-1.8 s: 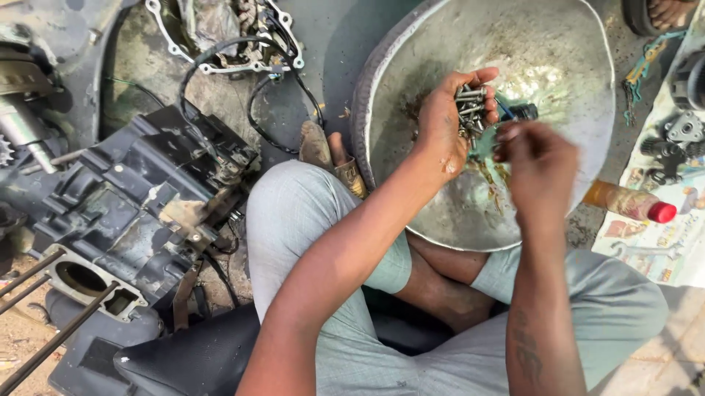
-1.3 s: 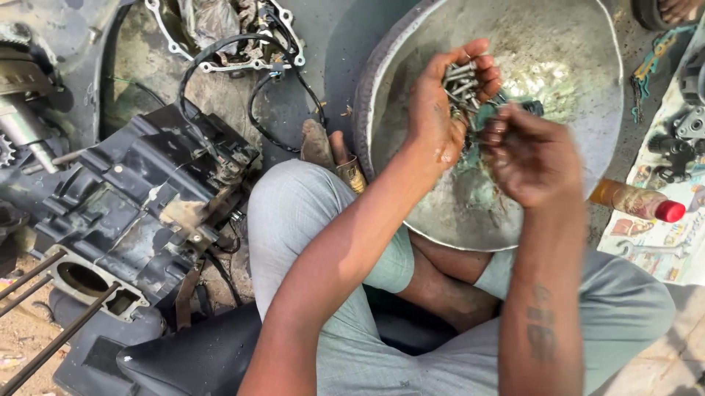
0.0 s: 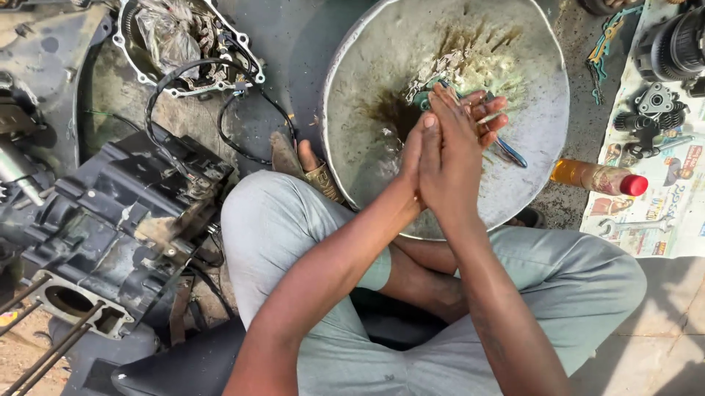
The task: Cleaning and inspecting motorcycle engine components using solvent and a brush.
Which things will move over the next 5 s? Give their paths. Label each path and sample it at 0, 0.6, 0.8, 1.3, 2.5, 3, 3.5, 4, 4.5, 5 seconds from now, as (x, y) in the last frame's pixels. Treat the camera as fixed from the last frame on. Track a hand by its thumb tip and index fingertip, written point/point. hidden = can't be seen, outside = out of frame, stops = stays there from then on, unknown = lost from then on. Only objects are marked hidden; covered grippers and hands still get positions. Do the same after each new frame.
handful of metal bolts: hidden (419, 105) (417, 108) (423, 106) (430, 101) hidden hidden hidden (449, 142) (434, 146)
left hand: (444, 105)/(482, 96) (409, 66)/(438, 59) (411, 75)/(436, 64) (411, 77)/(442, 63) (426, 77)/(454, 49) (446, 82)/(477, 77) (447, 86)/(479, 77) (443, 92)/(484, 80) (441, 100)/(477, 107) (436, 104)/(457, 122)
right hand: (435, 121)/(437, 96) (436, 131)/(450, 122) (443, 122)/(443, 122) (433, 119)/(426, 101) (468, 118)/(453, 103) (440, 103)/(439, 75) (456, 108)/(450, 82) (441, 116)/(433, 91) (603, 138)/(596, 136) (603, 156)/(608, 149)

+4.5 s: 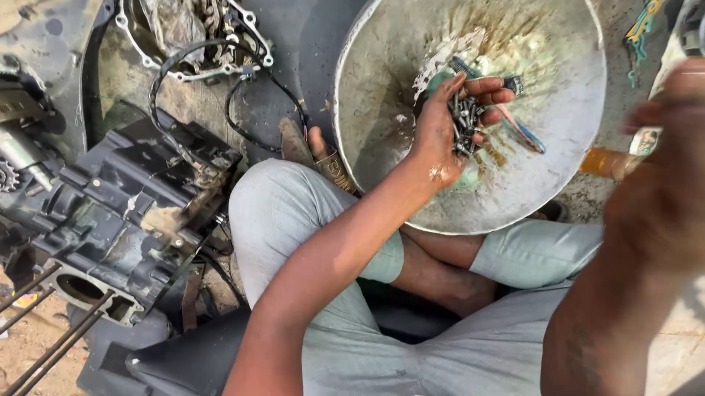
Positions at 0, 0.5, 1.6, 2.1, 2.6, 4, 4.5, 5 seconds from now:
handful of metal bolts: (465, 121) (448, 125) (457, 118) (463, 114) (463, 114) (458, 114) (478, 118) (473, 116)
plastic solvent bottle with red cap: (615, 165) (615, 165) (655, 157) (630, 187) (593, 234) hidden (562, 190) (586, 168)
left hand: (457, 73)/(497, 80) (451, 78)/(474, 97) (452, 74)/(496, 67) (458, 71)/(508, 53) (456, 74)/(502, 56) (456, 66)/(492, 62) (473, 70)/(522, 56) (470, 69)/(518, 60)
right hand: (647, 115)/(639, 112) (633, 134)/(640, 126) outside/(695, 106) unknown

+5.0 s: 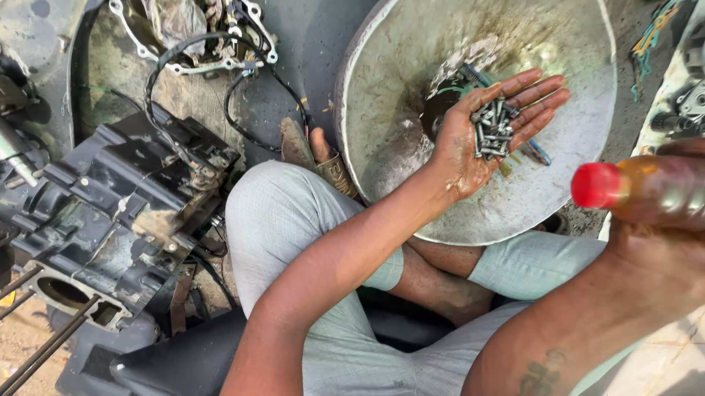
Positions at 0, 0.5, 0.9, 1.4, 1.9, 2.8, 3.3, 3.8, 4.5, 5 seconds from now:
handful of metal bolts: (492, 128) (484, 126) (495, 132) (497, 130) (497, 130) (490, 127) (494, 131) (519, 141) (491, 138) (484, 132)
plastic solvent bottle with red cap: (621, 188) (612, 174) (663, 185) (669, 194) (674, 201) (660, 185) outside (689, 222) (674, 229) (644, 232)
left hand: (493, 82)/(540, 76) (487, 79)/(529, 68) (499, 82)/(540, 74) (496, 83)/(539, 75) (499, 84)/(538, 77) (492, 79)/(528, 72) (505, 89)/(543, 75) (527, 95)/(585, 80) (486, 95)/(520, 77) (475, 92)/(502, 78)

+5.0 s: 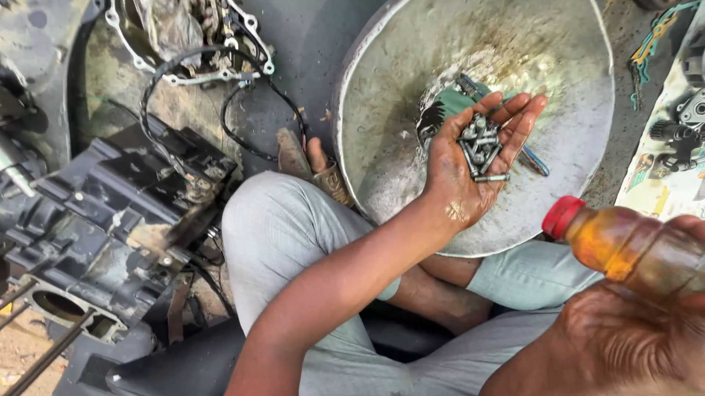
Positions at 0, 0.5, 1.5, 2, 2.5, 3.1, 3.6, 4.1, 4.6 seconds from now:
handful of metal bolts: (481, 147) (480, 144) (506, 169) (503, 167) (508, 168) (512, 169) (512, 166) (521, 173) (501, 166)
plastic solvent bottle with red cap: (639, 253) (655, 251) (679, 233) (669, 234) (679, 237) (661, 237) (663, 250) (659, 253) (655, 234)
left hand: (472, 108)/(499, 96) (476, 107)/(496, 100) (515, 122)/(567, 124) (515, 125)/(570, 111) (519, 121)/(573, 112) (525, 124)/(573, 115) (523, 121)/(571, 115) (532, 128)/(582, 121) (509, 122)/(557, 112)
right hand: (704, 291)/(683, 249) outside/(700, 353) (651, 244)/outside outside (696, 241)/outside (620, 232)/(689, 220) (640, 238)/(689, 217) (703, 247)/(682, 216) outside/(691, 231)

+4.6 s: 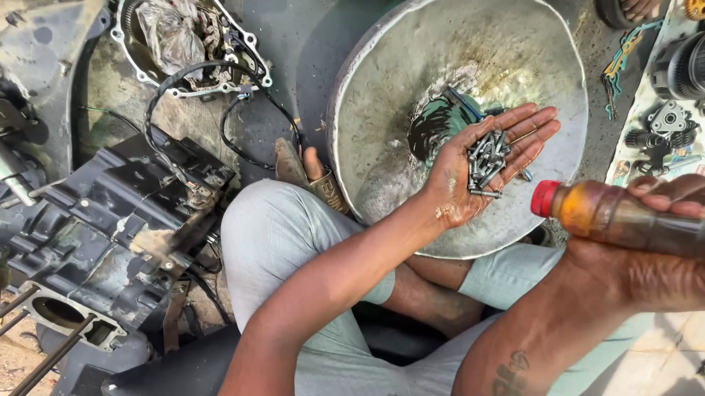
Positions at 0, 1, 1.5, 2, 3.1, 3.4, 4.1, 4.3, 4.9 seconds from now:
handful of metal bolts: (487, 161) (482, 160) (473, 158) (473, 152) (474, 159) (487, 148) (584, 118) (557, 136) hidden
plastic solvent bottle with red cap: (630, 219) hidden hidden hidden (658, 195) (677, 234) (696, 261) (691, 262) (666, 259)
left hand: (492, 117)/(538, 107) (484, 120)/(522, 107) (476, 118)/(512, 104) (471, 118)/(506, 103) (473, 119)/(501, 120) (492, 109)/(493, 131) (615, 41)/(598, 89) (587, 71)/(565, 117) (511, 147)/(465, 146)

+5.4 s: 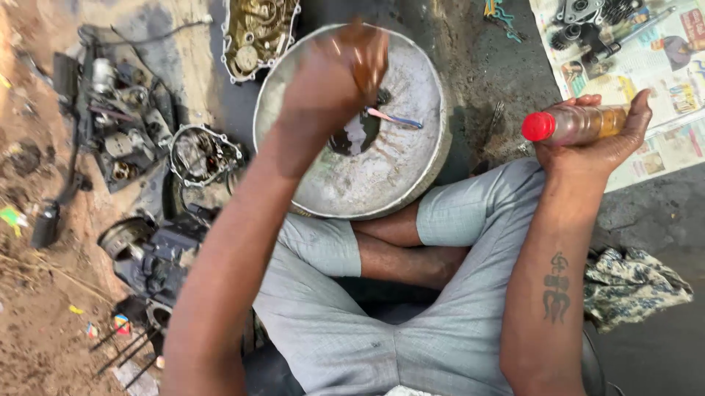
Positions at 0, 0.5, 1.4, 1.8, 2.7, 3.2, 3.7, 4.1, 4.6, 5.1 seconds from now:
plastic solvent bottle with red cap: (586, 124) (587, 116) (598, 122) (590, 126) (526, 118) (553, 116) (540, 117) (521, 125) (502, 122) (497, 123)
left hand: (380, 72)/(371, 61) (365, 74)/(353, 52) (367, 109)/(363, 95) (387, 131)/(373, 119) (391, 137)/(381, 134) (375, 119)/(365, 125) (389, 135)/(384, 123) (403, 141)/(397, 130) (403, 145)/(402, 129) (407, 152)/(402, 132)
right hand: (660, 98)/(610, 103) (659, 90)/(608, 98) (662, 97)/(610, 100) (652, 97)/(609, 112) (559, 81)/(541, 96) (592, 79)/(562, 103) (569, 84)/(550, 100) (537, 90)/(523, 108) (513, 89)/(498, 106) (507, 90)/(497, 98)

